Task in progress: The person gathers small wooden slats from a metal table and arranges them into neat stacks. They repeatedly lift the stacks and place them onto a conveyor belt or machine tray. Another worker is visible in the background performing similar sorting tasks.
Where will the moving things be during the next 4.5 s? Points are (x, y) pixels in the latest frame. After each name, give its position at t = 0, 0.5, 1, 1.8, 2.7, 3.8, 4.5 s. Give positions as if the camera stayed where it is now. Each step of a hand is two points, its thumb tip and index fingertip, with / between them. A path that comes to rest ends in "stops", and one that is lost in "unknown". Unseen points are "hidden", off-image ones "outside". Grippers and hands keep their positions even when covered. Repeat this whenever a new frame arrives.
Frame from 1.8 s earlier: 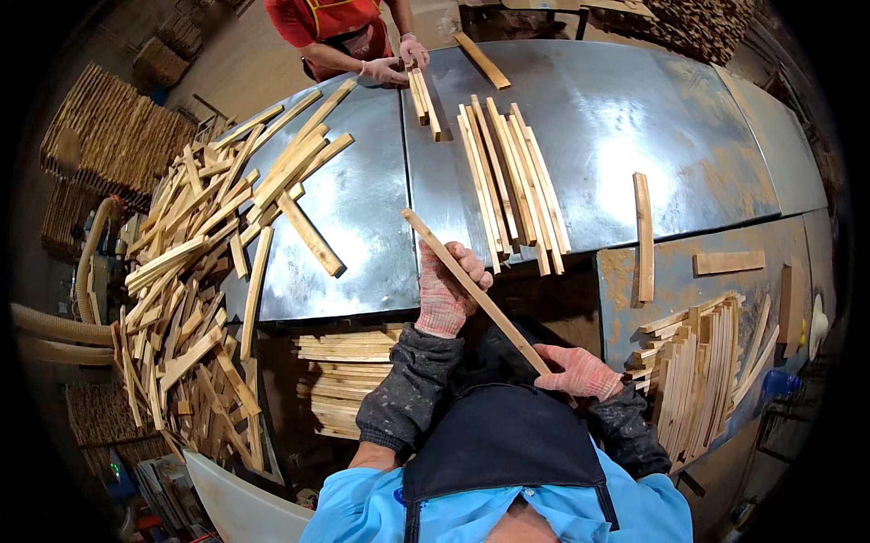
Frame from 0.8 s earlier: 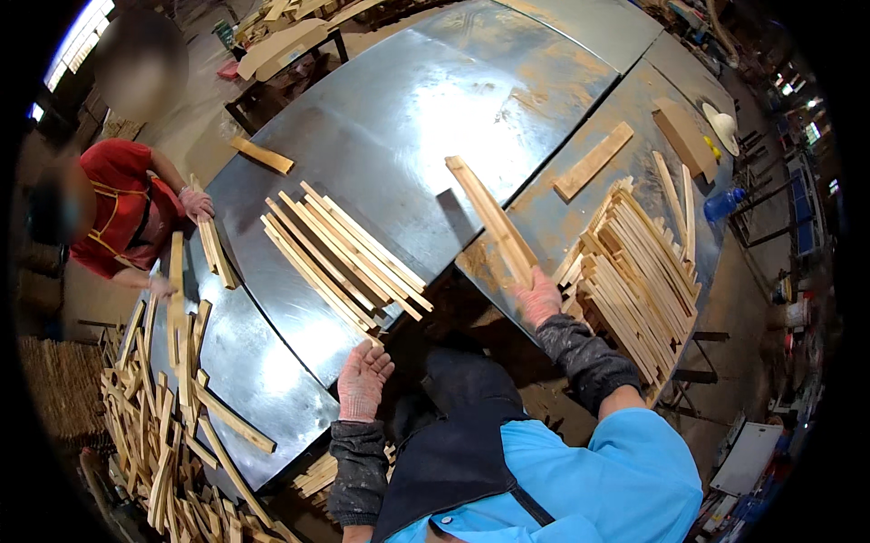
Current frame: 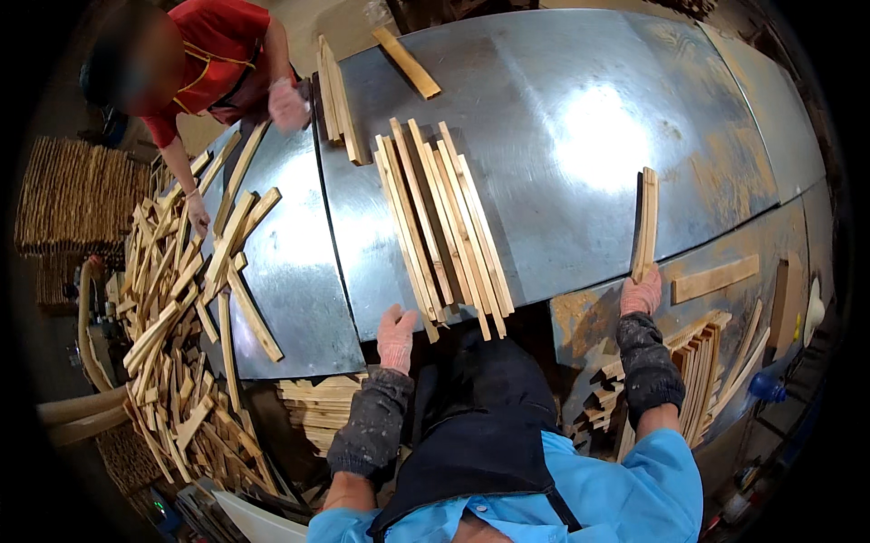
long curved wooden slat: (643, 225) (644, 244) (644, 244) (644, 244) hidden hidden hidden
bundle of pale wooden slats: (442, 228) (442, 224) (442, 249) (348, 501) outside outside outside
left hand: (412, 313)/(395, 306) (432, 255)/(396, 248) (446, 288)/(418, 260) (375, 528)/(335, 510) outside outside outside
right hand: (632, 280)/(656, 263) (484, 231)/(502, 217) (462, 262)/(481, 243) (358, 485)/(347, 462) outside/(332, 536) outside outside

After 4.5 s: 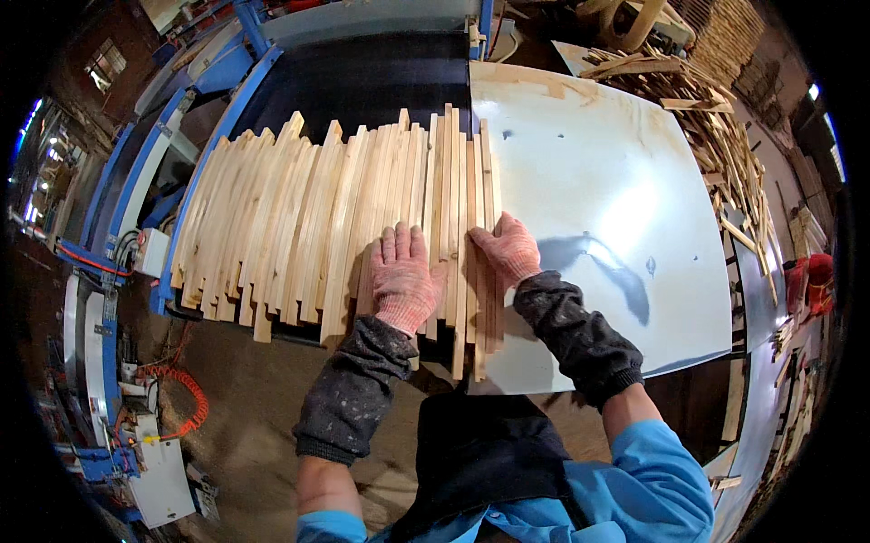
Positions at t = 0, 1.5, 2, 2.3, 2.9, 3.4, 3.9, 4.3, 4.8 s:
bundle of pale wooden slats: (446, 238) (424, 236) (430, 233) (396, 76) stops
straight wooden slat: hidden hidden hidden hidden (428, 93) (428, 93) (430, 76) (429, 111) (484, 269)
left hand: (445, 263)/(416, 226) (221, 262)/(195, 245) (161, 267)/(139, 255) (155, 314)/(145, 302) (316, 419)/(320, 417) (328, 420)/(328, 422) (327, 432)/(329, 438) (331, 411)/(330, 418) (324, 403)/(325, 397)
right hand: (473, 233)/(496, 232) (472, 221)/(479, 225) (478, 216)/(489, 216) (442, 213)/(465, 196) (445, 230)/(466, 210) (446, 198)/(467, 194) (439, 129)/(455, 133) (456, 173)/(470, 181) (499, 358)/(513, 354)

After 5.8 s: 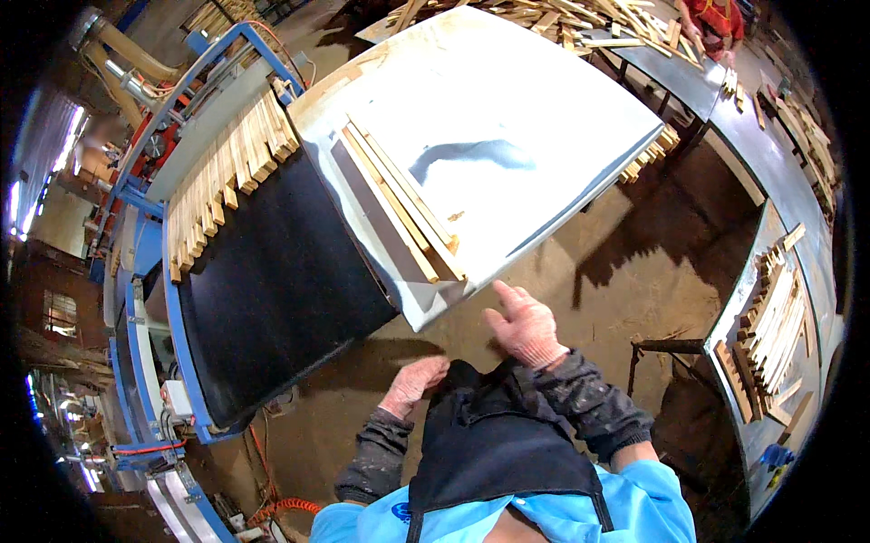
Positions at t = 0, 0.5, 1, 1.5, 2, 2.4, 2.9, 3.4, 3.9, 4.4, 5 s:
straight wooden slat: (405, 197) (407, 200) (469, 247) (562, 270) (633, 243) (659, 170) (687, 125) (678, 110) (620, 129) (616, 128) (613, 132)
left hand: (435, 363)/(445, 364) (393, 284)/(403, 271) (460, 231)/(468, 221) (544, 235)/(547, 233) (619, 226)/(628, 209) (653, 168)/(656, 160) (703, 152)/(695, 154) (683, 123)/(677, 124) (633, 135)/(610, 134) stops
right hand: (487, 313)/(500, 284) (462, 287)/(475, 276) (577, 362)/(549, 357) (611, 377)/(582, 373) (654, 357)/(659, 338) (692, 282)/(681, 279) (714, 211)/(699, 210) (720, 161)/(706, 164) (723, 215)/(719, 219) (721, 202)/(721, 206) (710, 219)/(706, 225)

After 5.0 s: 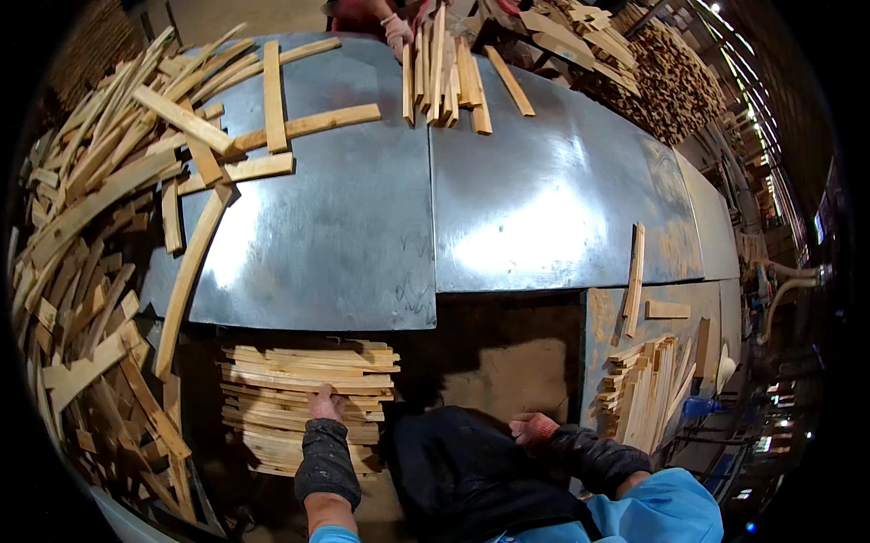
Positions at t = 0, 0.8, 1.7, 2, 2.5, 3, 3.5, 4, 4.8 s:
wide orange-brown wooden slat: (510, 80) (510, 80) (510, 80) (510, 80) (510, 80) (508, 76) (494, 78) (485, 81) (523, 123)
bundle of mixed wooden slats: (449, 81) (449, 81) (449, 81) (449, 81) (449, 81) (449, 81) (445, 74) (448, 75) (476, 128)
left hand: (327, 385)/(309, 393) (359, 437)/(365, 444) (422, 384)/(422, 386) (411, 391)/(408, 389) (438, 333)/(433, 332) (424, 167)/(405, 167) (416, 100)/(389, 105) (434, 109)/(411, 100) (477, 188)/(446, 165)
right hand: (513, 424)/(510, 429) (506, 395)/(502, 397) (527, 298)/(516, 299) (512, 285)/(502, 283) (530, 207)/(535, 197) (513, 120)/(526, 112) (487, 127)/(490, 123) (468, 121)/(464, 120) (509, 184)/(501, 180)

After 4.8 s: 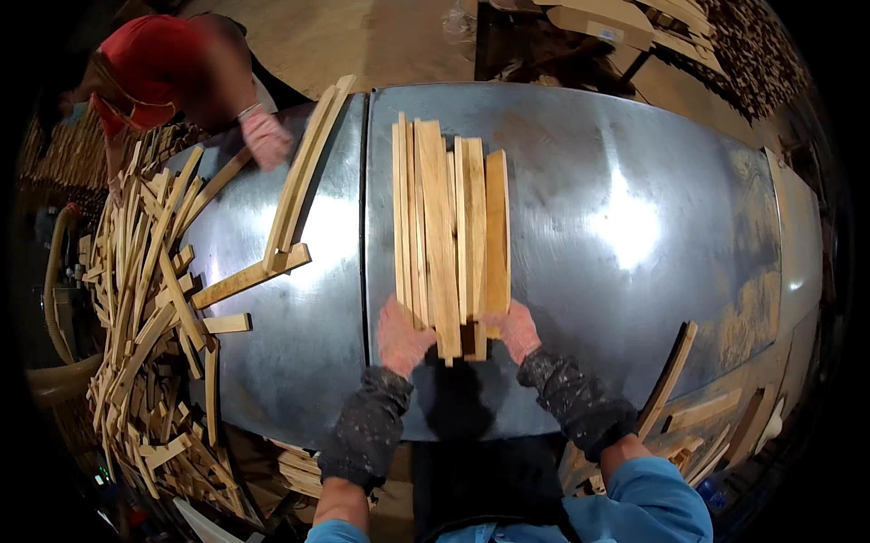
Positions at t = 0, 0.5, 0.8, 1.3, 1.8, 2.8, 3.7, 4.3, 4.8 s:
wide orange-brown wooden slat: (496, 242) (519, 368) (512, 363) (494, 355) (639, 494) outside stops
bundle of mixed wooden slats: (440, 238) (456, 354) (448, 353) (455, 349) (457, 356) (452, 364) (451, 376) (452, 364) (447, 355)
pair of thin wooden slats: hidden hidden hidden hidden hidden hidden hidden (521, 357) (518, 374)
left hand: (434, 330)/(402, 297) (440, 432)/(414, 397) (435, 411)/(412, 383) (459, 388)/(435, 349) (451, 375)/(428, 339) (452, 395)/(426, 362) (479, 440)/(473, 406) (433, 401)/(419, 381) (419, 391)/(408, 375)
right hand: (484, 315)/(482, 300) (494, 420)/(497, 403) (488, 407)/(491, 396) (463, 401)/(472, 386) (573, 504)/(569, 506) (552, 476)/(562, 461) (460, 461)/(476, 430) (502, 429)/(525, 409) (431, 446)/(440, 417)

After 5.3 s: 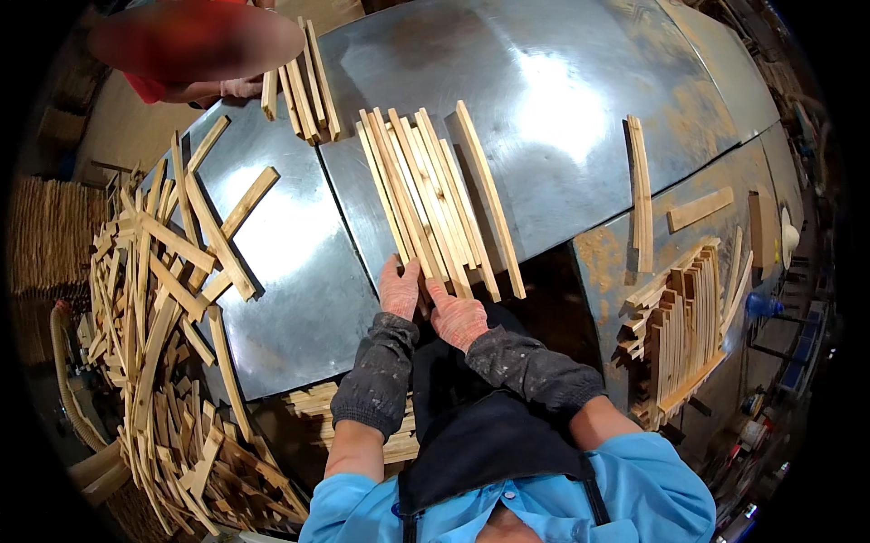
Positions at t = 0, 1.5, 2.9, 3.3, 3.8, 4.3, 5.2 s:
bundle of mixed wooden slats: (423, 204) (433, 201) (447, 205) stops
pair of thin wooden slats: (491, 198) (493, 193) (434, 312) (422, 396) (379, 433) (358, 397) (347, 412)
left hand: (414, 261)/(394, 256) (440, 240)/(418, 217) (484, 310)/(475, 305) (416, 389)/(415, 383) (385, 423)/(375, 424) (356, 393)/(358, 403) (356, 414)/(347, 412)
right hand: (438, 311)/(433, 279) (499, 231)/(518, 215) (512, 341)/(499, 307) (508, 334)/(505, 336) (479, 390)/(477, 375) (510, 378)/(515, 363) (495, 380)/(493, 363)

